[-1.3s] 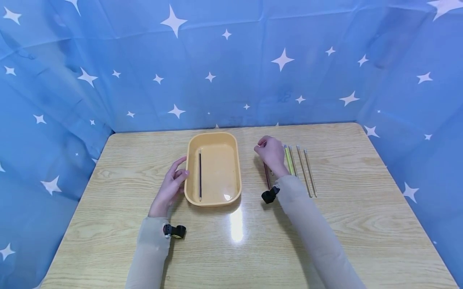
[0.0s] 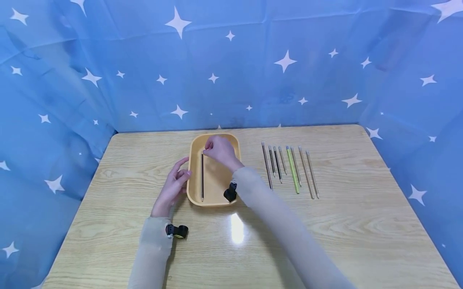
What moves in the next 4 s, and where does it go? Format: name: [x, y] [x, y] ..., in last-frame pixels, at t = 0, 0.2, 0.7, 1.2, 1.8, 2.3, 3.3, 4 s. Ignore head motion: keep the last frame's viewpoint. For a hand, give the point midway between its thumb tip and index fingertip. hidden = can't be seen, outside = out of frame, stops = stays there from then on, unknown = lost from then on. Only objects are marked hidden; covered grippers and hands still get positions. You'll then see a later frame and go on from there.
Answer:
dark pencil with light ends: [203, 176] [203, 176] [203, 176] [209, 173] [212, 167] [214, 157] [241, 139] [259, 163]
right hand: [211, 151] [208, 155] [207, 161] [210, 160] [210, 155] [211, 143] [240, 123] [260, 145]

